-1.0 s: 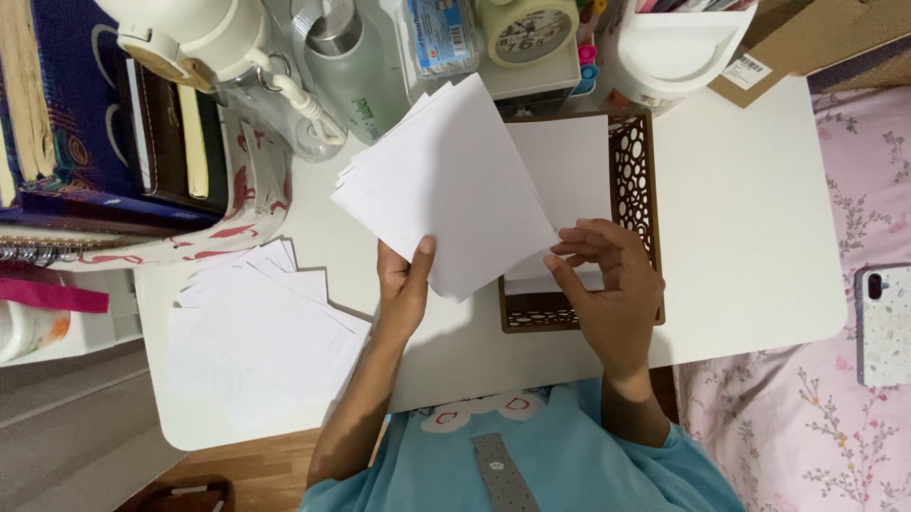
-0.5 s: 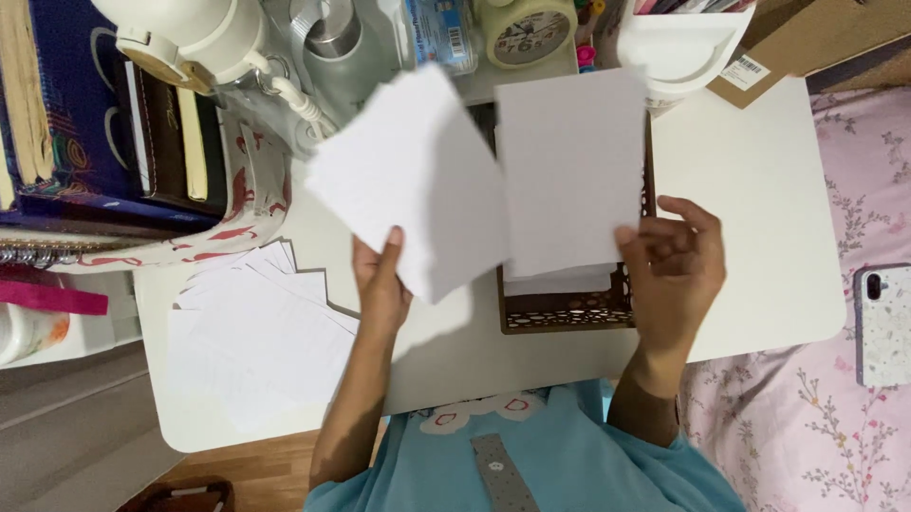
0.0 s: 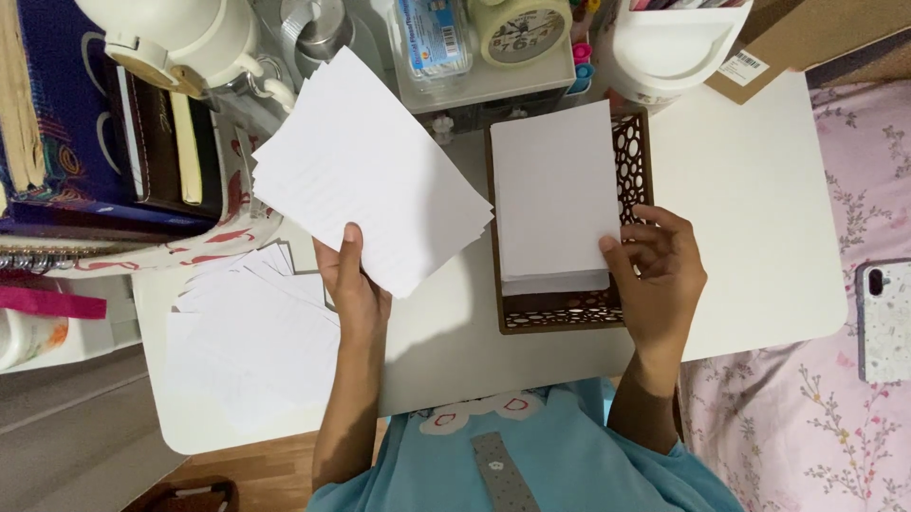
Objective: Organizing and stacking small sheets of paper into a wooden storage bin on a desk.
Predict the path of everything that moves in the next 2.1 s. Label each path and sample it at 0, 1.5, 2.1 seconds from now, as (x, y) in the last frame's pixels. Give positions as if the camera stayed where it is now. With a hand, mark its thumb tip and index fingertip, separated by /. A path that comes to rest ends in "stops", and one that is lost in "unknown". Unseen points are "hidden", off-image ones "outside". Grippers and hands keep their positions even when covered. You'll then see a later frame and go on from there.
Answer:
fanned stack of white paper: (370, 174) (446, 189) (400, 174)
left hand: (351, 228)/(333, 196) (431, 239)/(417, 209) (392, 234)/(379, 206)
right hand: (605, 239)/(639, 211) (547, 260)/(565, 231) (624, 239)/(652, 221)

